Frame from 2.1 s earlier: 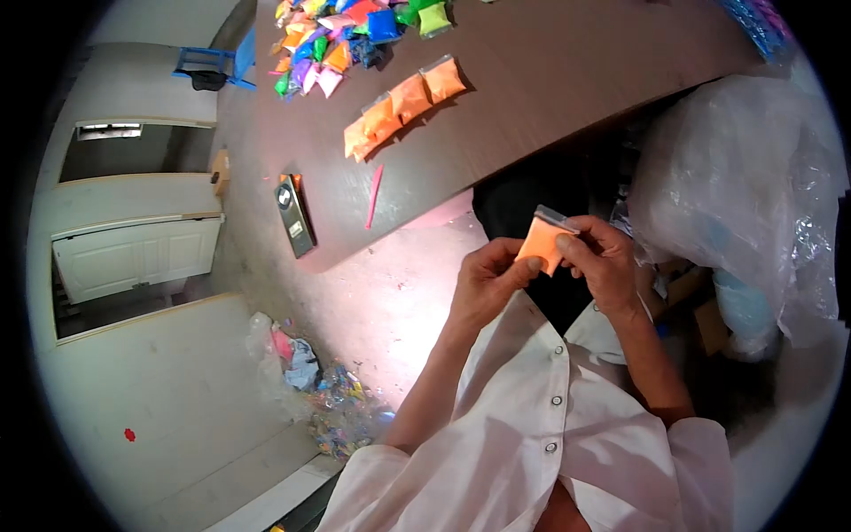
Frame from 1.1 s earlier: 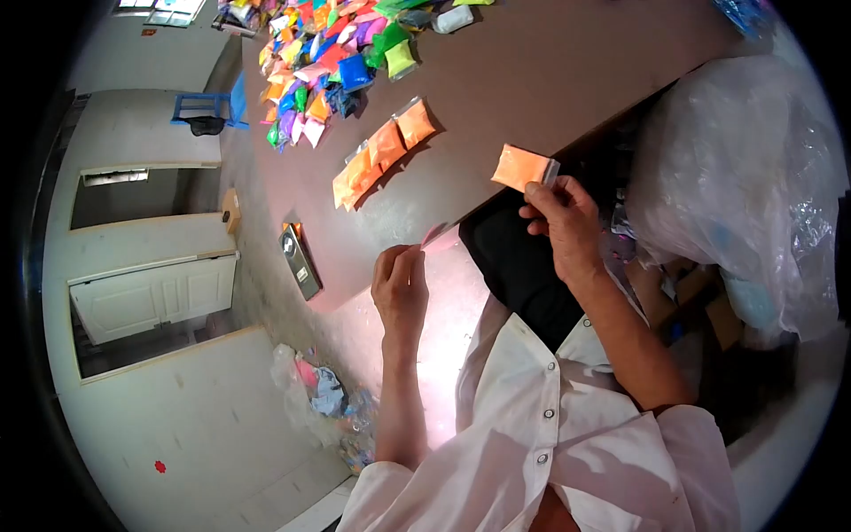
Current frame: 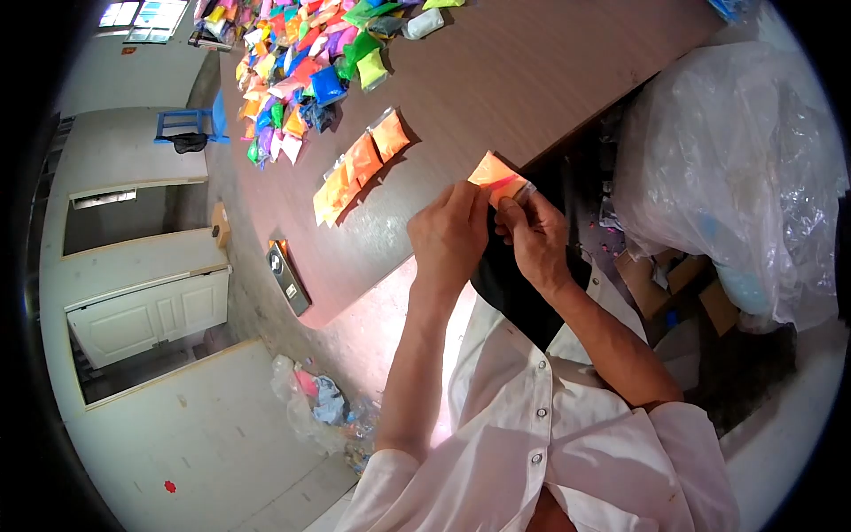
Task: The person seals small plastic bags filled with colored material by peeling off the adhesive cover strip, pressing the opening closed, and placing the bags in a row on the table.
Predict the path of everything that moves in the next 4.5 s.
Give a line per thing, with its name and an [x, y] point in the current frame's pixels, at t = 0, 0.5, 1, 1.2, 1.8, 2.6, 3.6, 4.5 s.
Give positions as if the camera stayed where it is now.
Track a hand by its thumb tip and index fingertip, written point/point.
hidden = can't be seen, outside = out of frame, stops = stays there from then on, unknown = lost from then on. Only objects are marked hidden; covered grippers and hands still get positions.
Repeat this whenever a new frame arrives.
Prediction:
small orange-filled plastic bag: [499, 180] [499, 178] [491, 173] [493, 184] [497, 184] [456, 167] [412, 115] [417, 112]
thin pink plastic tool: [489, 186] [484, 182] [520, 187] [458, 169] [474, 189] [330, 250] stops
left hand: [485, 190]/[473, 204] [472, 186]/[466, 193] [502, 191]/[492, 201] [454, 176]/[447, 188] [470, 198]/[463, 208] [338, 252]/[342, 259] stops
right hand: [502, 199]/[499, 208] [500, 199]/[499, 208] [500, 209]/[500, 211] [502, 207]/[502, 210] [502, 205]/[503, 213] [433, 176]/[453, 194] [379, 101]/[400, 118] [411, 124]/[417, 106]

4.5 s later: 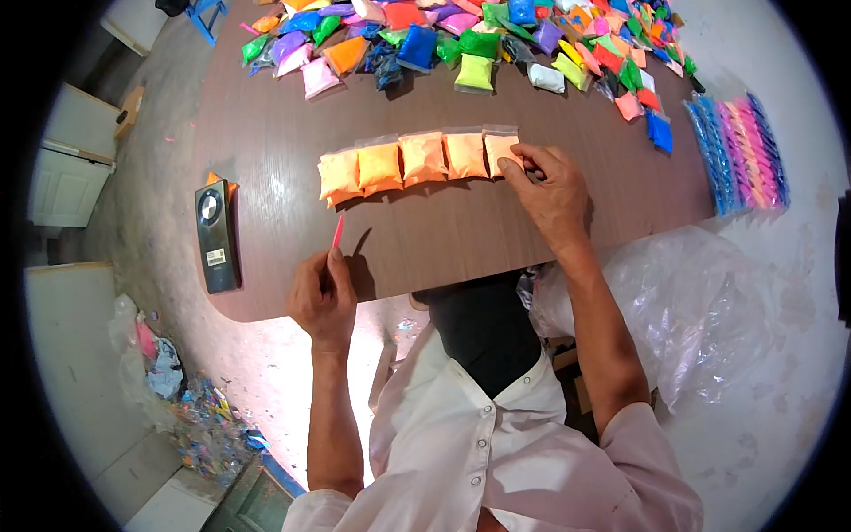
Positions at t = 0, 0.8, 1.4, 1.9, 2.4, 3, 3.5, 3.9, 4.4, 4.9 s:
small orange-filled plastic bag: hidden hidden hidden [645, 57] [645, 57] [654, 55] [622, 170] [586, 243] [554, 262] [578, 313]
left hand: [334, 250]/[331, 257] [333, 248]/[331, 256] [332, 248]/[330, 256] [335, 246]/[336, 257] [330, 243]/[333, 259] [325, 241]/[331, 255] [332, 244]/[331, 254] [328, 253]/[320, 255] [518, 314]/[504, 300] [580, 315]/[572, 305]
right hand: [505, 165]/[516, 152] [511, 163]/[521, 152] [529, 161]/[538, 151] [554, 148]/[551, 140] [656, 74]/[655, 66] [658, 59]/[661, 52] [622, 178]/[618, 169] [595, 247]/[584, 225] [566, 268]/[555, 243] [594, 304]/[573, 308]

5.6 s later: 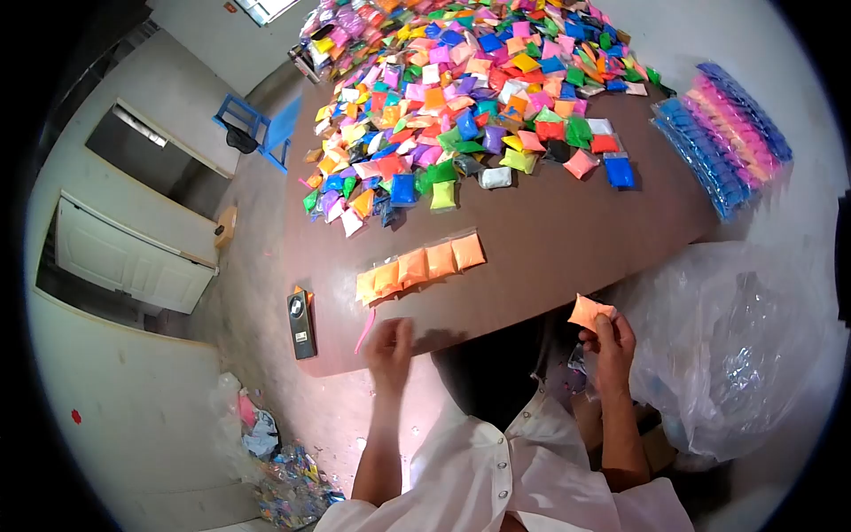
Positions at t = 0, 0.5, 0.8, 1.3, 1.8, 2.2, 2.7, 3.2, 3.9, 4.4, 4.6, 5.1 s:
small orange-filled plastic bag: [590, 314] [566, 302] [557, 302] [548, 307] stops
thin pink plastic tool: [366, 330] [370, 324] [423, 324] [480, 333] [532, 312] [526, 299] [524, 297] [534, 298] [535, 302] [533, 304] [528, 319] [534, 305]
left hand: [407, 323]/[407, 323] [365, 334]/[362, 335] [419, 336]/[416, 337] [467, 341]/[466, 338] [530, 325]/[532, 313] [521, 305]/[517, 306] [517, 307]/[516, 303] [526, 302]/[526, 300] [523, 309]/[528, 306] [524, 308]/[524, 307] [520, 322]/[520, 321] [525, 309]/[526, 307]
right hand: [603, 314]/[594, 311] [574, 307]/[572, 305] [562, 307]/[560, 306] [553, 310]/[552, 310] [549, 312]/[548, 316] [549, 310]/[547, 315] stops

